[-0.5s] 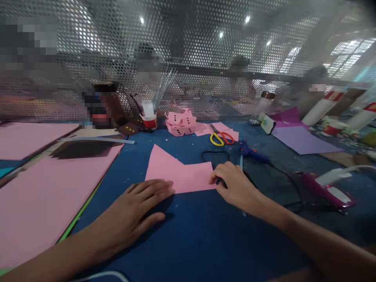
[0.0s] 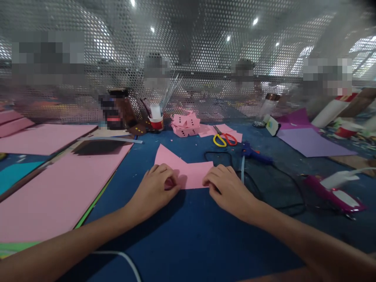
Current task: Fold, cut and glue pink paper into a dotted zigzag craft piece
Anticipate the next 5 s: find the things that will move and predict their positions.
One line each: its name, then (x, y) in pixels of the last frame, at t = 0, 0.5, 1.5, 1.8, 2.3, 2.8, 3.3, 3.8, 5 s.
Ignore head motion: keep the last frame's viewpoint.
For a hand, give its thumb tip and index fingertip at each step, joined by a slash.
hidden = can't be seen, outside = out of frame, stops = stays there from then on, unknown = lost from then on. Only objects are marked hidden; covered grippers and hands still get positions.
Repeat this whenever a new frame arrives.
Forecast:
left hand: (179, 184)/(175, 186) (171, 186)/(177, 184) (161, 188)/(173, 180) (160, 187)/(171, 179) (154, 188)/(165, 178) (147, 189)/(161, 176) (158, 183)/(163, 175) (155, 187)/(165, 184) (157, 185)/(164, 185)
right hand: (214, 184)/(207, 187) (214, 184)/(207, 187) (214, 184)/(207, 188) (214, 185)/(207, 188) (214, 184)/(207, 188) (214, 185)/(206, 188) (214, 185)/(207, 188) (207, 185)/(203, 188) (207, 186)/(203, 188)

